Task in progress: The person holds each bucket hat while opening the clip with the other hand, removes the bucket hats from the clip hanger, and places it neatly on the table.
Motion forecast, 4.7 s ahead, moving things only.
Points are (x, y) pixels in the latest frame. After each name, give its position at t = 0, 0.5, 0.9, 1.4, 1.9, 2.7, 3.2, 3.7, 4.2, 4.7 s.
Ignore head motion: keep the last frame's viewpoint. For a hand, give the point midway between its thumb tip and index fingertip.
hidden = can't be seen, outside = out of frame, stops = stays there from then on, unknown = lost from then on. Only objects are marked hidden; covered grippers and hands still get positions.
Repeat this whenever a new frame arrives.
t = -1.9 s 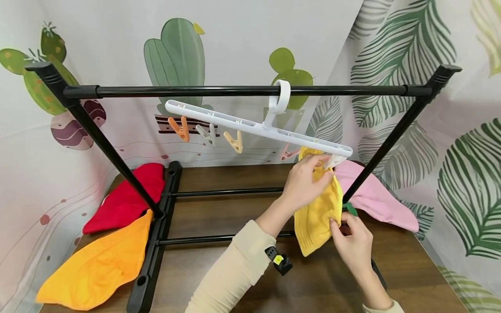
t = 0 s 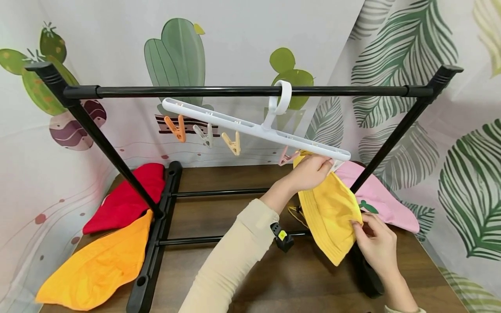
yellow bucket hat: (329, 213) (332, 213) (332, 213) (335, 215) (340, 217) (356, 221) (372, 222) (387, 224) (405, 227) (428, 230)
right hand: (357, 222) (362, 221) (363, 221) (365, 220) (371, 220) (395, 224) (414, 222) (436, 226) (453, 230) (483, 233)

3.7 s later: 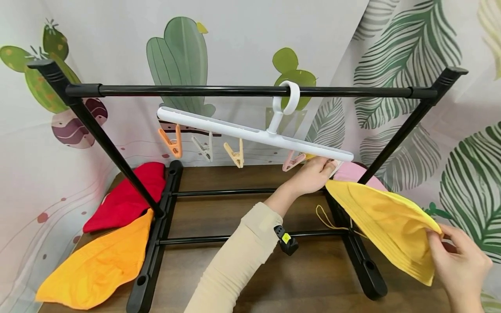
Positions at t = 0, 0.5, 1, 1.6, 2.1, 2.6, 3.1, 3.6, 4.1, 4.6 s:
yellow bucket hat: (389, 226) (407, 229) (430, 232) (432, 238) (416, 242) (402, 243) (394, 240) (399, 250) (402, 251) hidden
white clip hanger: (268, 136) (269, 135) (272, 134) (273, 134) (274, 133) (275, 133) (276, 133) (281, 135) stops
left hand: (341, 163) (344, 162) (347, 160) (348, 158) (351, 156) (351, 155) (352, 154) (356, 157) (353, 161) unknown
right hand: (438, 228) (456, 233) (485, 236) (483, 236) (463, 244) (450, 256) (433, 270) (414, 279) (411, 282) unknown

